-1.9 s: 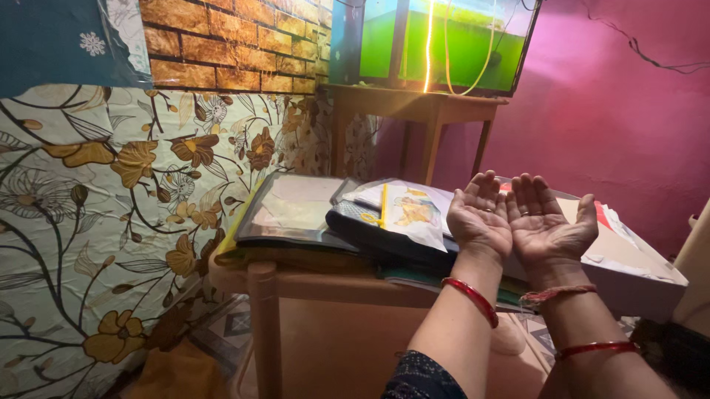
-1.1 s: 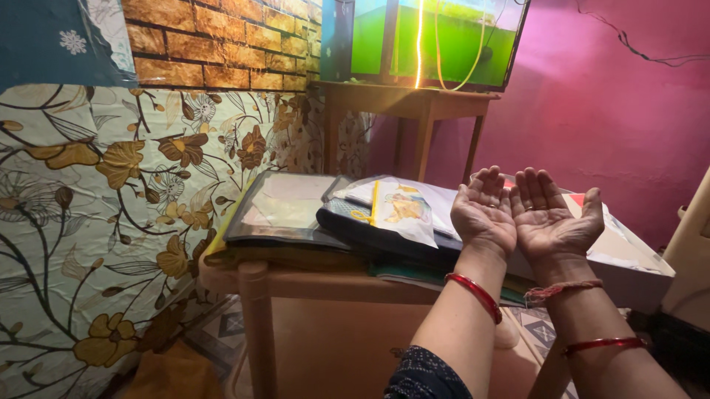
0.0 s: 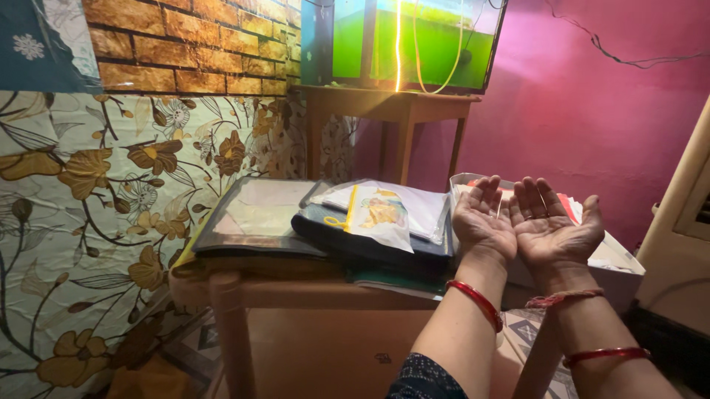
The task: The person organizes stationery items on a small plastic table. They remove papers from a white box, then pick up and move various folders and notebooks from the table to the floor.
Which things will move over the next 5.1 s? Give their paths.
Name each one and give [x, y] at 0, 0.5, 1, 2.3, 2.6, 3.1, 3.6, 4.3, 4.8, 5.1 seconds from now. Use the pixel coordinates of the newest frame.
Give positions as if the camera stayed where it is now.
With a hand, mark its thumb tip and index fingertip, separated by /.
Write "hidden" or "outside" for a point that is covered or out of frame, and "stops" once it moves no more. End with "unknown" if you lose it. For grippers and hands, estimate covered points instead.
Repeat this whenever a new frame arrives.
cream card sheet: [522, 214] [522, 214] [508, 205] [593, 180] [708, 240] outside outside outside stops
red folder with papers: [567, 206] [567, 206] [567, 206] [567, 206] [567, 206] [567, 206] [567, 206] [567, 206] [567, 206] [521, 210]
left hand: [463, 194]/[484, 178] [505, 180]/[508, 173] [532, 226]/[485, 216] [526, 210]/[520, 194] [622, 250]/[614, 235] outside outside [701, 265]/[678, 253] [539, 233]/[485, 215] [520, 236]/[465, 213]
right hand: [600, 195]/[541, 182] [592, 189]/[550, 192] [536, 224]/[534, 223] [642, 241]/[644, 253] outside outside outside outside [566, 234]/[584, 251] [560, 239]/[576, 248]

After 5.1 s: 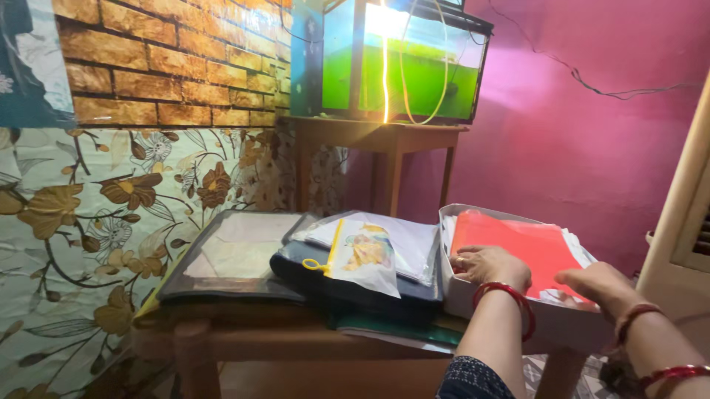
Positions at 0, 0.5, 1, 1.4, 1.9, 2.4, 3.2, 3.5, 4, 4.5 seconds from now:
red folder with papers: [517, 250] [526, 251] [519, 243] [523, 244] [554, 253] [701, 288] outside outside outside hidden
left hand: [517, 275]/[458, 250] [483, 230]/[476, 235] [485, 256]/[457, 241] [489, 250]/[469, 248] [510, 270]/[474, 248] [648, 321]/[601, 268] outside outside outside/[709, 386] [588, 243]/[574, 241]
right hand: [558, 276]/[575, 285] [567, 280]/[581, 291] [610, 257]/[632, 280] [640, 250]/[625, 257] [577, 278]/[574, 274] outside/[709, 344] outside outside outside [615, 249]/[586, 264]

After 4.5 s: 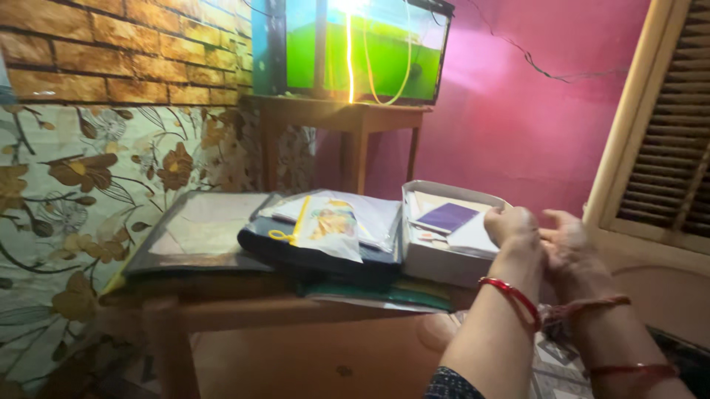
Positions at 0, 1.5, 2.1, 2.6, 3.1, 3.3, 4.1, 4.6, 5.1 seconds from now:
paper stack with blue booklet: [460, 223] [479, 225] [475, 220] [476, 222] [475, 221] [480, 224] [531, 246] [611, 253] outside
left hand: [525, 203]/[515, 203] [469, 223]/[452, 233] [450, 219]/[443, 226] [456, 218]/[457, 221] [454, 223]/[450, 220] [457, 226]/[450, 225] [500, 266]/[447, 227] [589, 310]/[523, 247] outside/[643, 352]
right hand: [549, 209]/[526, 224] [462, 243]/[465, 241] [483, 218]/[485, 225] [483, 227]/[482, 232] [514, 211]/[511, 216] [506, 231]/[509, 233] [569, 271]/[574, 268] [666, 310]/[682, 303] outside

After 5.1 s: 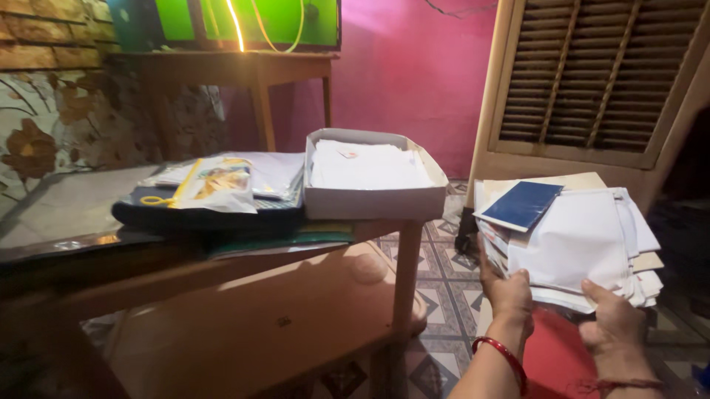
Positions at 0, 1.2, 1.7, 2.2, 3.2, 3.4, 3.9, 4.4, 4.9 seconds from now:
white paper stack with small orange-marked scrap: [368, 166] [368, 166] [368, 166] [351, 156] [351, 148] [355, 150] [343, 146] [354, 151] [385, 127]
left hand: [527, 275]/[485, 234] [398, 135]/[376, 145] [356, 182]/[310, 169] [339, 175]/[292, 172] [323, 123]/[309, 141] [337, 132]/[320, 148] [327, 155]/[324, 160] [328, 161]/[309, 156] [348, 159]/[326, 133]
right hand: [587, 279]/[602, 264] [408, 134]/[399, 143] [362, 187]/[369, 190] [372, 182]/[377, 184] [367, 163]/[367, 165] [370, 160]/[374, 166] [372, 160]/[375, 165] [384, 158]/[388, 162] [412, 157]/[412, 159]

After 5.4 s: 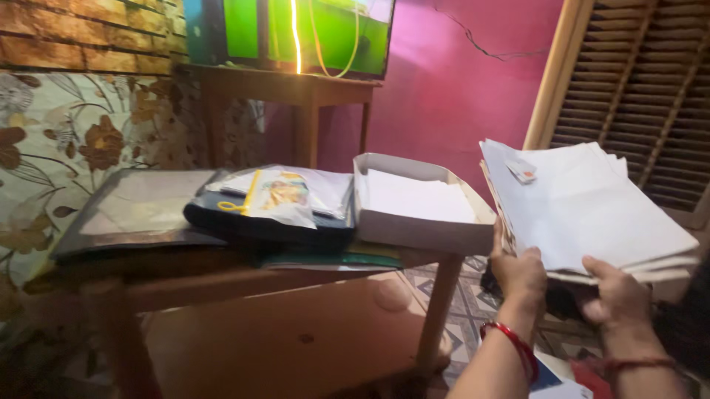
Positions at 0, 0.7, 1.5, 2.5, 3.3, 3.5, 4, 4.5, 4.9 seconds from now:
white paper stack with small orange-marked scrap: [582, 208] [601, 328] [503, 346] stops
left hand: [533, 247]/[502, 211] [559, 372]/[522, 360] [511, 241]/[497, 250] [420, 217]/[372, 208] [428, 191]/[398, 180] [425, 192]/[406, 204] [397, 195]/[394, 196] [386, 192]/[383, 187] [395, 191]/[391, 192]
right hand: [586, 262]/[590, 255] [614, 390]/[607, 388] [534, 254]/[525, 259] [427, 244]/[432, 236] [427, 211]/[429, 213] [428, 207]/[432, 216] [434, 192]/[424, 206] [454, 177]/[446, 182] [446, 203]/[446, 205]

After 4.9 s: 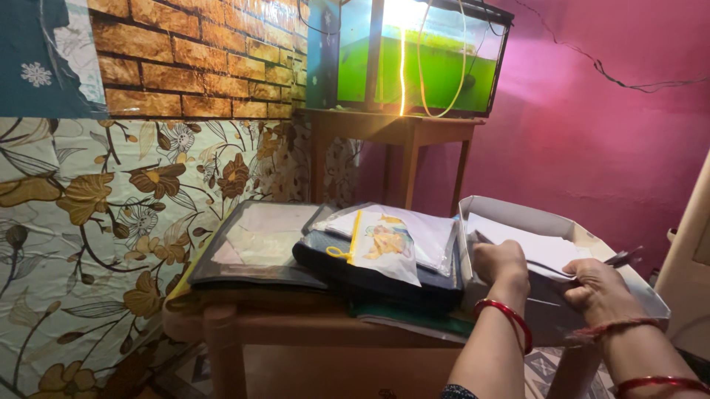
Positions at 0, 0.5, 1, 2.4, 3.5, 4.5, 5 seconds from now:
stack of plain white sheets: [538, 252] [670, 240] outside outside hidden hidden hidden
left hand: [505, 248]/[498, 247] [619, 276]/[581, 219] outside [690, 271]/[643, 259] [519, 255]/[495, 278] [530, 267]/[495, 264] [521, 253]/[510, 260]
right hand: [566, 264]/[565, 266] [677, 292]/[655, 290] outside [708, 272]/[694, 274] [570, 280]/[571, 281] [563, 260]/[563, 282] [573, 267]/[554, 283]

